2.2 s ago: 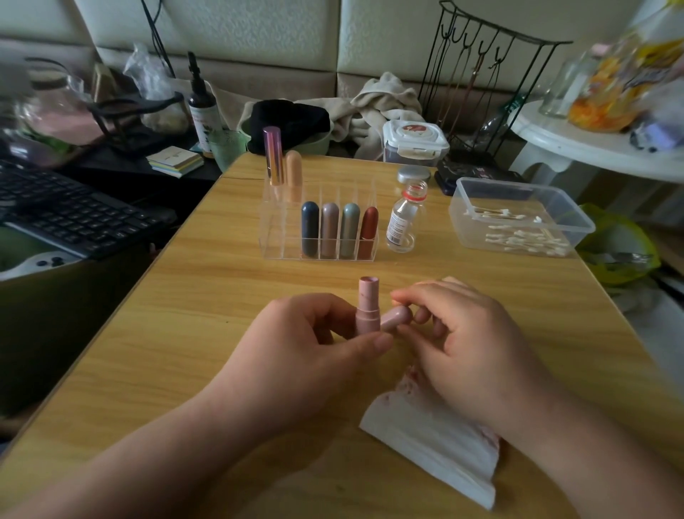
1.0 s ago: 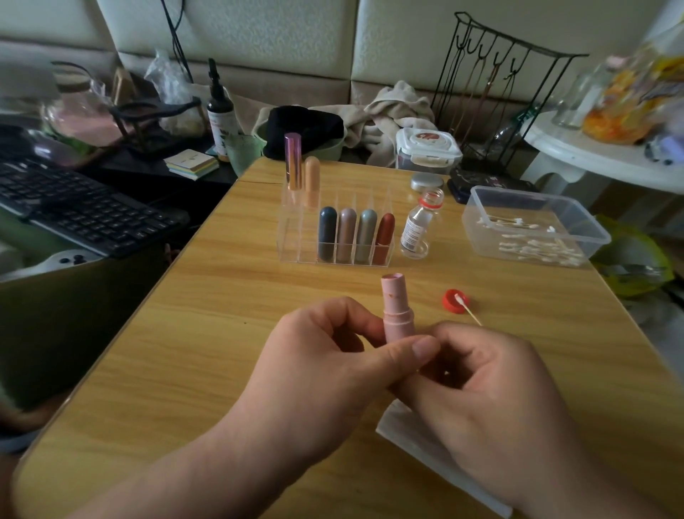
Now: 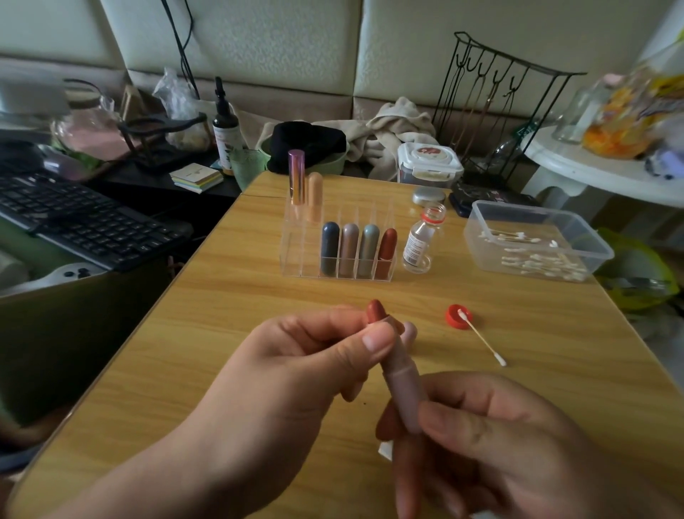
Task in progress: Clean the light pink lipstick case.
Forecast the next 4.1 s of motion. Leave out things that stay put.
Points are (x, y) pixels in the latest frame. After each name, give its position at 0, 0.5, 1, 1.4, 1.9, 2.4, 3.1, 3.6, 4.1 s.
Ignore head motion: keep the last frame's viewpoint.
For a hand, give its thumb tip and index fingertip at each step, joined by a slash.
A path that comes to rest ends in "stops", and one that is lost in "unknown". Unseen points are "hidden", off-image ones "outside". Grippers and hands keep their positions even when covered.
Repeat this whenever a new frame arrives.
light pink lipstick tube: (400, 372) (388, 349) (362, 298) (359, 298) (356, 305) stops
light pink lipstick cap: (408, 333) (408, 333) (408, 333) (408, 333) (412, 332) (431, 341) (361, 371) (406, 431) (420, 422)
stained white tissue: (386, 450) (386, 450) (386, 450) (386, 450) (386, 450) (386, 450) (386, 450) (486, 503) (507, 500)
left hand: (388, 338)/(403, 340) (386, 329)/(383, 344) (372, 306)/(372, 301) (372, 310)/(369, 289) (366, 322)/(364, 281) (358, 329)/(337, 333) (392, 396)/(383, 382) (441, 463)/(425, 432) (451, 450)/(424, 424)
right hand: (413, 411)/(376, 439) (397, 414)/(367, 411) (419, 372)/(443, 360) (401, 350)/(407, 313) (402, 345)/(404, 300) (422, 344)/(429, 305) (434, 381)/(425, 337) (420, 439)/(407, 400) (436, 437)/(394, 424)

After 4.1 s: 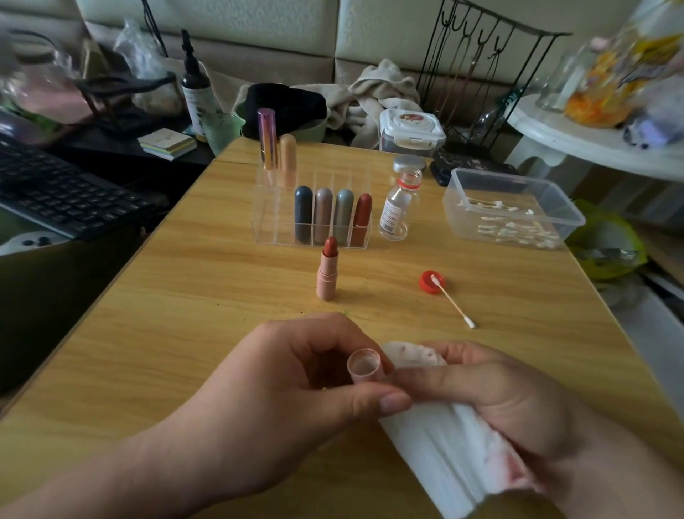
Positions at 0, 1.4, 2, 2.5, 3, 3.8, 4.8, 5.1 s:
light pink lipstick cap: (366, 367) hidden (361, 370) (361, 354) (354, 355) (355, 371) (361, 356) (375, 347)
stained white tissue: (449, 439) hidden (408, 450) (419, 379) (405, 430) (422, 438) (420, 430) (405, 365)
left hand: (406, 399)/(384, 377) (383, 362)/(382, 402) (376, 336)/(374, 348) (355, 297)/(368, 418) (358, 368)/(368, 352) (365, 387)/(363, 366) (348, 375)/(350, 311) (374, 343)/(390, 366)

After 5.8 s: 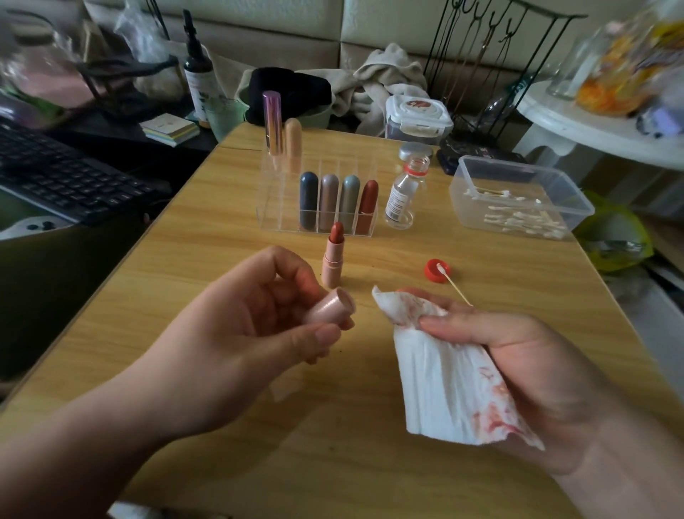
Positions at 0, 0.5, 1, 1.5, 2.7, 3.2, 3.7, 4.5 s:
light pink lipstick tube: (333, 258) (333, 258) (333, 258) (333, 258) (396, 295) (401, 312) (418, 290) (454, 321)
light pink lipstick cap: (330, 309) (339, 324) (320, 316) (330, 331) hidden hidden hidden hidden
stained white tissue: (454, 380) (460, 380) (459, 374) (460, 363) (448, 383) (462, 342) (448, 369) (446, 427)
left hand: (325, 343)/(320, 303) (338, 354)/(342, 304) (331, 332)/(339, 310) (360, 357)/(344, 317) (428, 366)/(421, 329) (451, 371)/(401, 337) (456, 365)/(435, 346) (454, 376)/(433, 399)
right hand: (416, 333)/(379, 304) (422, 317)/(388, 308) (419, 316)/(405, 299) (428, 308)/(406, 297) (464, 334)/(461, 308) (466, 296)/(476, 301) (491, 326)/(466, 339) (451, 361)/(429, 351)

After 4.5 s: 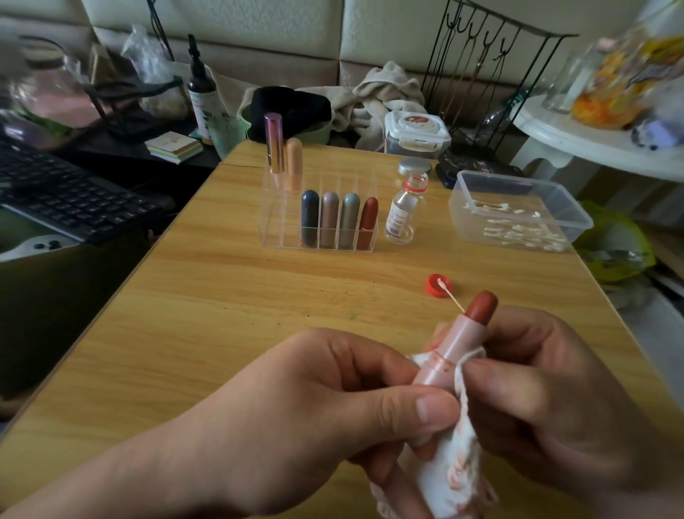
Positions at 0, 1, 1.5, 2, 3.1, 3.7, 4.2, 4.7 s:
light pink lipstick tube: (453, 346) (443, 359) (452, 353) (439, 362) (425, 346) (448, 371) (440, 355) (434, 361)
stained white tissue: (447, 455) (445, 465) (445, 468) (428, 441) (432, 414) (461, 415) (437, 386) (437, 396)
left hand: (454, 401)/(434, 424) (451, 434)/(410, 389) (462, 405)/(439, 390) (446, 430)/(398, 364) (436, 418)/(417, 386) (447, 400)/(444, 419) (430, 392)/(431, 405) (429, 404)/(422, 406)
right hand: (451, 388)/(429, 375) (455, 397)/(439, 381) (449, 383)/(434, 374) (425, 391)/(428, 365) (457, 362)/(441, 354) (448, 379)/(440, 379) (441, 351)/(428, 360) (437, 364)/(434, 367)

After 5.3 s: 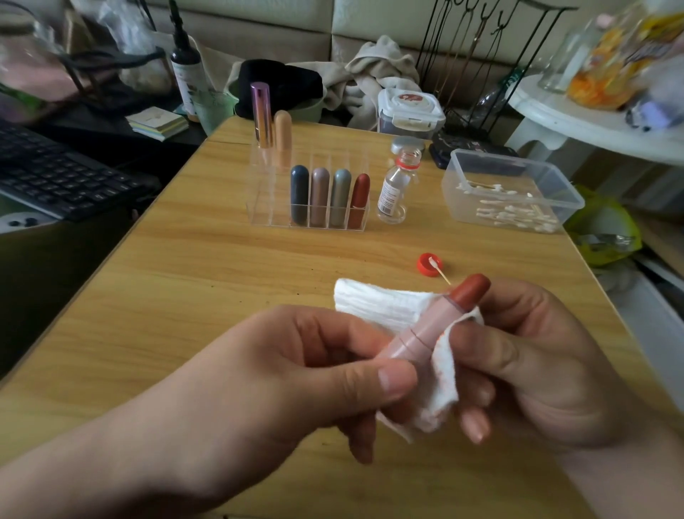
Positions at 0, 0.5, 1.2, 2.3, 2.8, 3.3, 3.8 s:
light pink lipstick tube: (425, 331) (410, 340) (382, 285) (314, 241) stops
light pink lipstick cap: hidden hidden hidden (323, 328) (323, 328) (309, 308) (346, 308)
stained white tissue: (427, 366) (420, 369) (419, 375) (385, 405) stops
cotton swab: (442, 274) (442, 274) (442, 274) (449, 280) (460, 264) (475, 249) (464, 259)
left hand: (418, 387)/(417, 391) (423, 411)/(406, 377) (391, 344)/(406, 329) (334, 264)/(323, 247) (278, 265)/(276, 243) (338, 324)/(340, 297) (360, 330)/(366, 306)
right hand: (449, 330)/(417, 321) (430, 329)/(415, 332) (441, 341)/(406, 304) (450, 290)/(453, 294) (462, 275)/(465, 282) (478, 246)/(475, 258) (467, 258)/(465, 259)

